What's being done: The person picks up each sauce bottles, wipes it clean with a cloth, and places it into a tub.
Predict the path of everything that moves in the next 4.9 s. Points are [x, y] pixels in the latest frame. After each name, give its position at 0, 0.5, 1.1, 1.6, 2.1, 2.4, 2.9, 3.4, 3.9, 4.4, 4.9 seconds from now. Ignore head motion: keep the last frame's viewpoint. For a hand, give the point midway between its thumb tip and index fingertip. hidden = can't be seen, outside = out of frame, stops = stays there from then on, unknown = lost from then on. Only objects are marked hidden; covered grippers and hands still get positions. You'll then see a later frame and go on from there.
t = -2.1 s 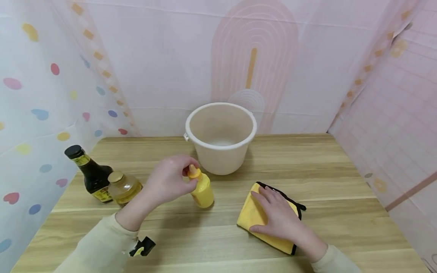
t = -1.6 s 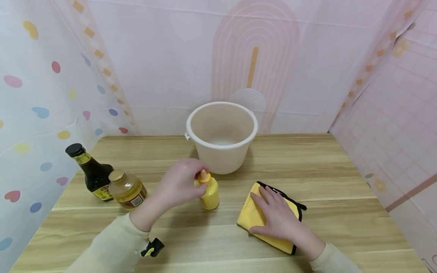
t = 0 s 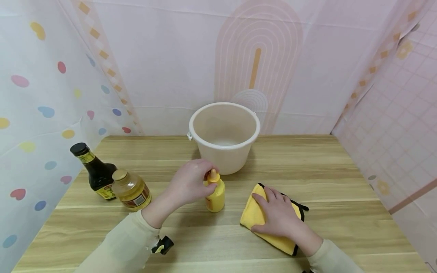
yellow cloth with black trim: [270, 219] [272, 221] [263, 208] [254, 197] [245, 189] [231, 192] [229, 195] [231, 198] [233, 201] [237, 202] [242, 193]
right hand: [242, 209] [246, 207] [245, 198] [240, 188] [234, 179] [219, 181] [216, 188] [219, 192] [222, 196] [225, 194] [230, 182]

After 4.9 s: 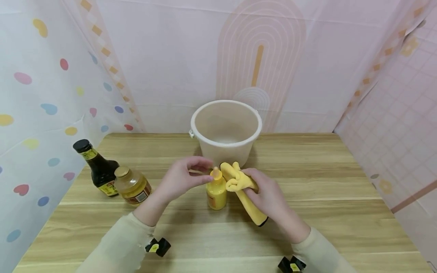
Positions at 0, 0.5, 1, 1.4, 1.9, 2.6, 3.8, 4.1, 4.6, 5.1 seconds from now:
yellow cloth with black trim: [243, 191] [234, 191] [231, 194] [233, 199] [239, 205] [244, 193] [232, 197] [235, 200] [239, 209] [243, 212]
right hand: [231, 180] [222, 180] [221, 188] [223, 193] [223, 197] [230, 179] [222, 194] [224, 195] [224, 200] [223, 201]

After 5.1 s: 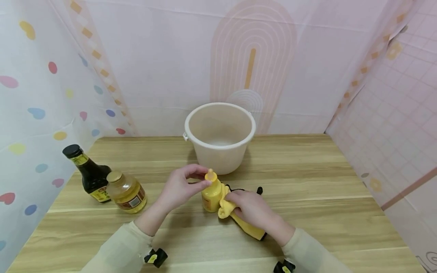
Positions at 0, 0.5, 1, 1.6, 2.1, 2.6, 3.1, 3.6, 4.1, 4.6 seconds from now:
yellow cloth with black trim: [238, 214] [229, 192] [229, 197] [232, 202] [235, 209] [240, 214] [244, 199] [229, 194] [229, 199] [229, 199]
right hand: [219, 204] [217, 184] [216, 193] [218, 194] [220, 201] [219, 207] [228, 186] [215, 185] [216, 189] [217, 192]

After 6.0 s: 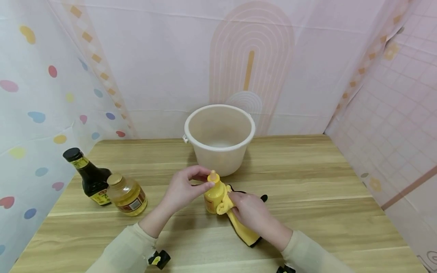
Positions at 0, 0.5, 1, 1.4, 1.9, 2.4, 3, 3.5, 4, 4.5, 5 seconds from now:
yellow cloth with black trim: [236, 215] [240, 202] [233, 201] [228, 199] [228, 200] [231, 203] [237, 213] [234, 193] [228, 196] [229, 200] [231, 204]
right hand: [219, 201] [224, 183] [215, 184] [215, 185] [218, 189] [223, 196] [220, 201] [222, 182] [216, 188] [218, 194] [219, 196]

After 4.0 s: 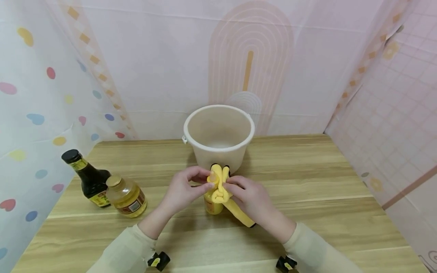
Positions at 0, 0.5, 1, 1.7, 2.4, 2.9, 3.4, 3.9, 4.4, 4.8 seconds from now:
yellow cloth with black trim: [228, 196] [229, 201] [231, 204] [236, 214] [242, 204] [229, 200] [229, 203] [233, 208] [236, 215] [237, 219]
right hand: [216, 189] [218, 195] [219, 197] [220, 205] [227, 188] [216, 188] [217, 193] [220, 198] [220, 203] [219, 207]

